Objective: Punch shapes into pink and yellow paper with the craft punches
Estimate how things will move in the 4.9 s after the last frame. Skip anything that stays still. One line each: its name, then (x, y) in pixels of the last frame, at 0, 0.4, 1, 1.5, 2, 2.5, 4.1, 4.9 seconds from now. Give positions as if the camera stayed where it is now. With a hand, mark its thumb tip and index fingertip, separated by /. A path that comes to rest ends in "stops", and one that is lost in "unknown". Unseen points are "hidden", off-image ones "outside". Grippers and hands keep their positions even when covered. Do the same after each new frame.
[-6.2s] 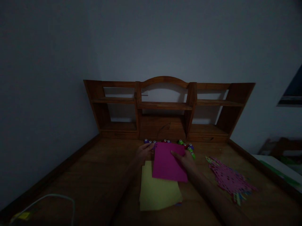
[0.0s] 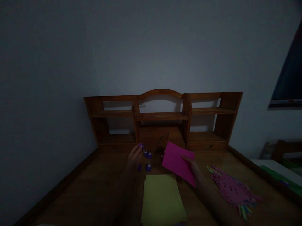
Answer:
pink paper sheet: (179, 163) (177, 165) (173, 172) (172, 175) stops
purple craft punch: (142, 147) (147, 155) (153, 160) stops
left hand: (141, 147)/(141, 145) (149, 154)/(151, 154) (152, 159)/(154, 158) (153, 159)/(153, 159) (154, 161)/(155, 161) (157, 163)/(157, 162) stops
right hand: (181, 157)/(179, 156) (181, 158)/(181, 157) (176, 160)/(176, 162) (174, 162)/(174, 164) stops

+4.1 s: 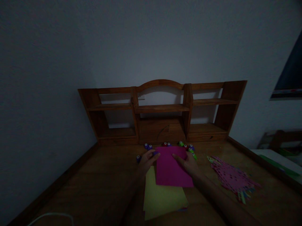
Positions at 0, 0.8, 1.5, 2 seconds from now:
purple craft punch: (155, 154) (155, 153) (150, 152) (147, 152)
left hand: (160, 154)/(159, 153) (160, 154)/(159, 153) (150, 145)/(153, 151) (147, 145)/(147, 157)

